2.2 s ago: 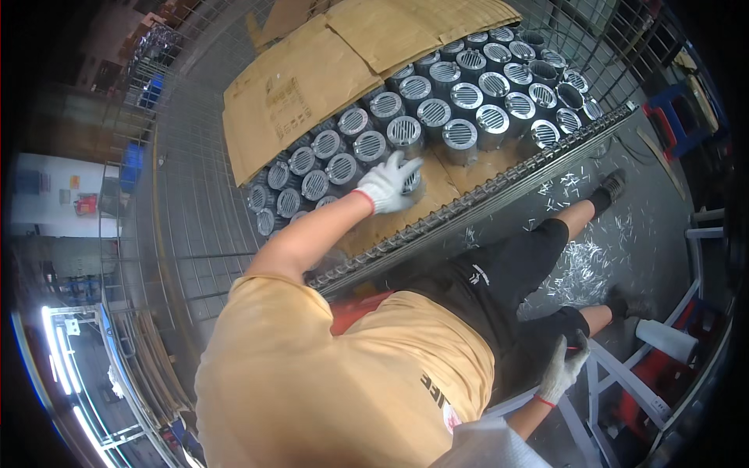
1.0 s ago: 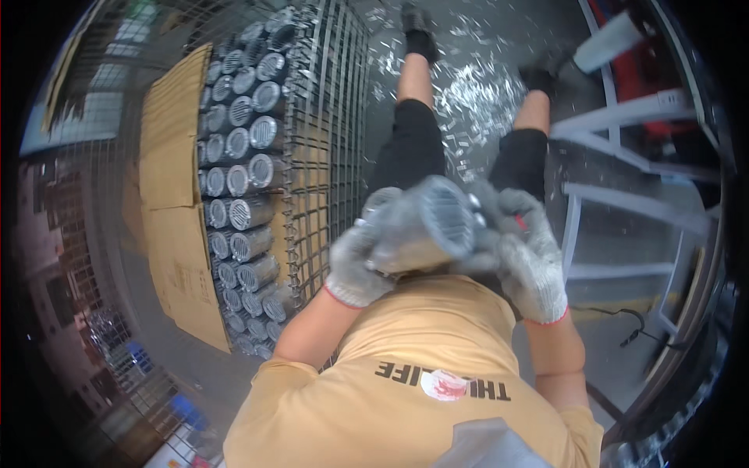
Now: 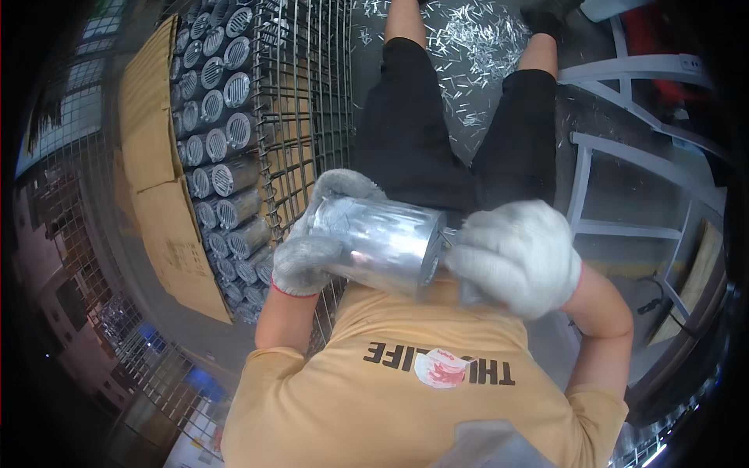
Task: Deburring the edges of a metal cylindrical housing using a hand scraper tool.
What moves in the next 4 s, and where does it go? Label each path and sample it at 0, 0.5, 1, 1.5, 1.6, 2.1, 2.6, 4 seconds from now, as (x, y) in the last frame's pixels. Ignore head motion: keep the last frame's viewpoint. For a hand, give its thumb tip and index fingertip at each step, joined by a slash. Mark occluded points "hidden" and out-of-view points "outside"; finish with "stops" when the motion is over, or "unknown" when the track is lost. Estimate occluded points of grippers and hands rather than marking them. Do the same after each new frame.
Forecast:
metal cylindrical housing with slotted end: (377, 243) (376, 237) (376, 224) (376, 213) (375, 215) (368, 209) (369, 212) (378, 225)
thin hand scraper with red handle: (459, 242) (522, 236) (529, 243) (496, 221) (499, 229) (477, 223) (497, 249) (540, 254)
left hand: (325, 237)/(363, 185) (292, 225)/(356, 172) (300, 205)/(351, 161) (307, 203)/(352, 150) (306, 208)/(348, 151) (308, 211)/(344, 152) (291, 208)/(340, 153) (296, 216)/(352, 149)
right hand: (479, 278)/(463, 249) (515, 240)/(497, 230) (535, 239)/(515, 233) (492, 210)/(469, 209) (494, 227)/(470, 222) (455, 223)/(446, 208) (477, 247)/(463, 229) (569, 249)/(536, 238)

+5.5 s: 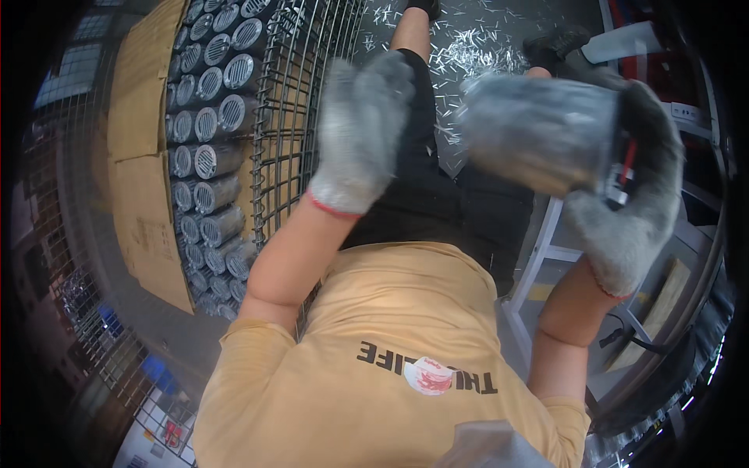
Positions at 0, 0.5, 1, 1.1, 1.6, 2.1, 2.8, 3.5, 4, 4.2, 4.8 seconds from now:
metal cylindrical housing with slotted end: (541, 135) (450, 215) (367, 203) (364, 220) (370, 241) (370, 234) (369, 233) (374, 223) (363, 221) (354, 214) (356, 145)
thin hand scraper with red handle: (628, 158) (569, 213) (526, 245) (522, 247) (471, 280) (499, 257) (520, 207) (517, 274) (481, 258) (458, 266) (501, 183)
left hand: (331, 61)/(411, 62) (381, 218)/(400, 147) (285, 202)/(362, 170) (301, 219)/(353, 170) (306, 241)/(360, 177) (311, 224)/(372, 177) (291, 211)/(363, 169) (287, 209)/(370, 161) (311, 225)/(350, 160) (290, 215)/(348, 159) (302, 147)/(362, 146)
right hand: (565, 181)/(633, 89) (510, 212)/(510, 146) (524, 241)/(522, 228) (521, 254)/(512, 236) (460, 293)/(451, 248) (484, 274)/(482, 239) (524, 196)/(529, 186) (517, 269)/(496, 250) (469, 264)/(454, 254) (447, 265)/(439, 253) (481, 205)/(488, 173)

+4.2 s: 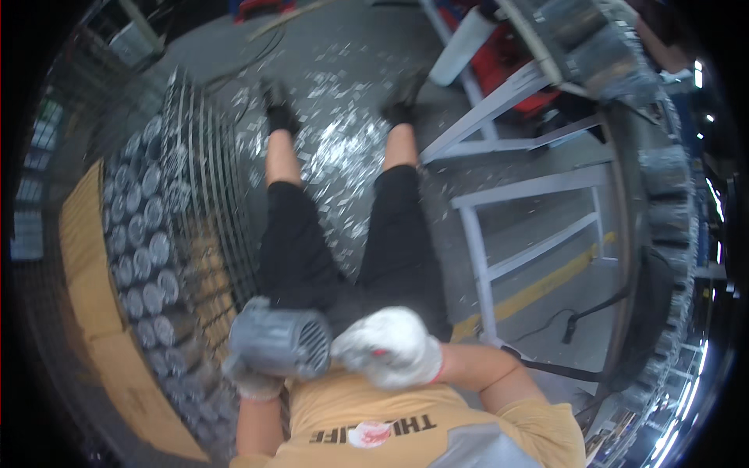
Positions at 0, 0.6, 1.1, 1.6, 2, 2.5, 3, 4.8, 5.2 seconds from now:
metal cylindrical housing with slotted end: (281, 342) (267, 285) (388, 182) (675, 55) (599, 13) (618, 1) stops
metal cylindrical housing with slotted end: hidden (617, 65) (617, 65) (617, 65) (617, 65) (606, 65) (635, 53) (623, 46) (623, 46)
metal cylindrical housing with slotted end: hidden hidden hidden hidden hidden hidden hidden (190, 378) (253, 264)
thin hand scraper with red handle: (360, 353) (362, 278) hidden hidden hidden hidden hidden (353, 242) (359, 254)
left hand: (231, 359)/(261, 301) (227, 303)/(271, 284) (304, 201)/(307, 160) (247, 249)/(256, 250) (232, 282)/(225, 267) (226, 275)/(221, 261) (191, 311)/(185, 296) (192, 383)/(171, 380) (289, 300)/(240, 289)
right hand: (351, 356)/(339, 351) (356, 301)/(345, 278) (397, 215)/(421, 144) unknown

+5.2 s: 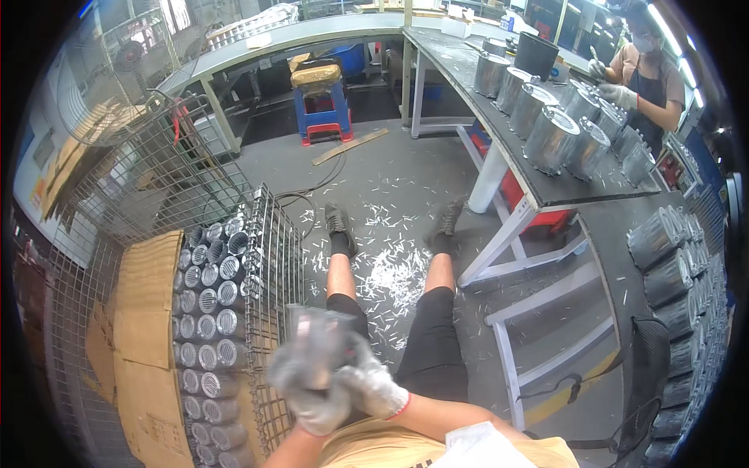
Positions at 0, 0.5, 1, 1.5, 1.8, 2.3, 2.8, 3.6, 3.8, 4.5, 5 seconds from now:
metal cylindrical housing with slotted end: (316, 345) (381, 389) (355, 389) (338, 382) (333, 377) (335, 391) (325, 409) (332, 411) (332, 403) (325, 390) (331, 407)
thin hand scraper with red handle: (396, 355) (402, 367) (401, 368) (427, 350) (452, 345) (443, 364) (438, 382) (420, 375) (427, 393) (432, 377) (413, 403)
left hand: (338, 375)/(303, 359) (372, 391)/(373, 346) (327, 401)/(328, 357) (297, 385)/(318, 359) (290, 379)/(312, 353) (290, 395)/(313, 363) (275, 408)/(308, 373) (289, 415)/(315, 377) (290, 401)/(327, 371) (296, 395)/(309, 367) (294, 376)/(336, 383)
right hand: (352, 367)/(346, 335) (399, 384)/(388, 360) (387, 372)/(387, 357) (424, 358)/(416, 347) (458, 344)/(447, 339) (455, 362)/(442, 360) (474, 391)/(443, 378) (431, 355)/(417, 366) (444, 384)/(431, 377) (442, 349)/(432, 365) (413, 404)/(404, 401)

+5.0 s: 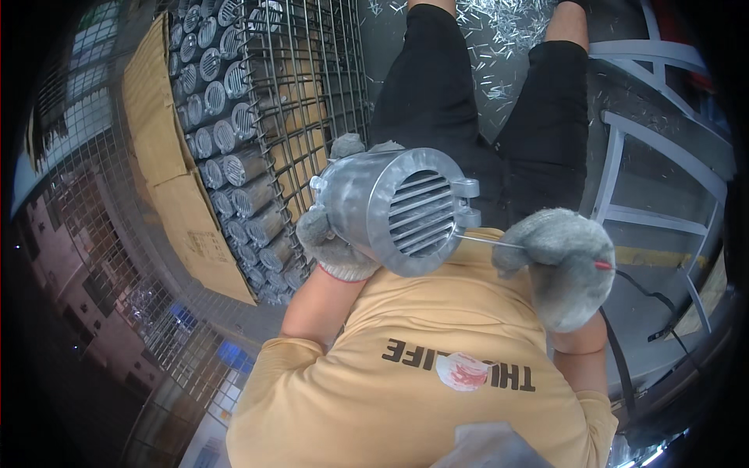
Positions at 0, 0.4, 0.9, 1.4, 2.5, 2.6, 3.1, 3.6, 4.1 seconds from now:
metal cylindrical housing with slotted end: (392, 208) (393, 215) (385, 217) (391, 220) (404, 217) (396, 217) (182, 63) (259, 138) (332, 192)
thin hand scraper with red handle: (534, 250) (502, 237) (538, 256) (542, 269) (564, 221) (559, 213) (565, 190) (535, 201) (486, 262)
left hand: (330, 154)/(404, 161) (318, 238)/(362, 144) (335, 175)/(401, 171) (350, 188)/(384, 167) (344, 194)/(389, 162) (305, 195)/(370, 149) (172, 67)/(140, 25) (172, 153)/(202, 74) (345, 183)/(340, 132)
right hand: (532, 253)/(519, 239) (478, 259)/(471, 226) (574, 287)/(549, 243) (574, 269)/(559, 228) (603, 248)/(585, 222) (582, 237)/(575, 211) (595, 193)/(570, 176) (574, 183)/(535, 168) (523, 280)/(491, 248)

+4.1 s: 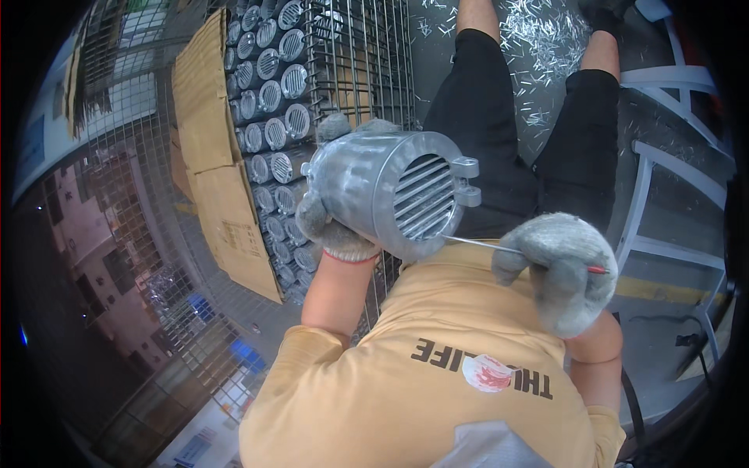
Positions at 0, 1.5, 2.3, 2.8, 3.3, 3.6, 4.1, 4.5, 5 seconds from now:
metal cylindrical housing with slotted end: (386, 191) (380, 204) (358, 185) (471, 227) (440, 206) (426, 233) (434, 239) (441, 242) (436, 237)
thin hand scraper with red handle: (527, 254) (515, 237) (584, 171) (556, 183) (467, 231) (601, 189) (563, 261) (546, 280) (574, 247)
left hand: (402, 181)/(396, 138) (311, 243)/(332, 140) (319, 201)/(330, 136) (379, 181)/(390, 133) (356, 192)/(416, 134) (345, 225)/(419, 171) (371, 227)/(414, 172) (395, 225)/(437, 181) (359, 216)/(426, 174)
right hand: (558, 272)/(531, 242) (531, 240)/(506, 229) (570, 200)/(571, 157) (491, 289)/(552, 147) (489, 264)/(475, 252) (585, 214)/(596, 171) (567, 289)/(553, 257) (538, 293)/(535, 262) (586, 270)/(561, 233)

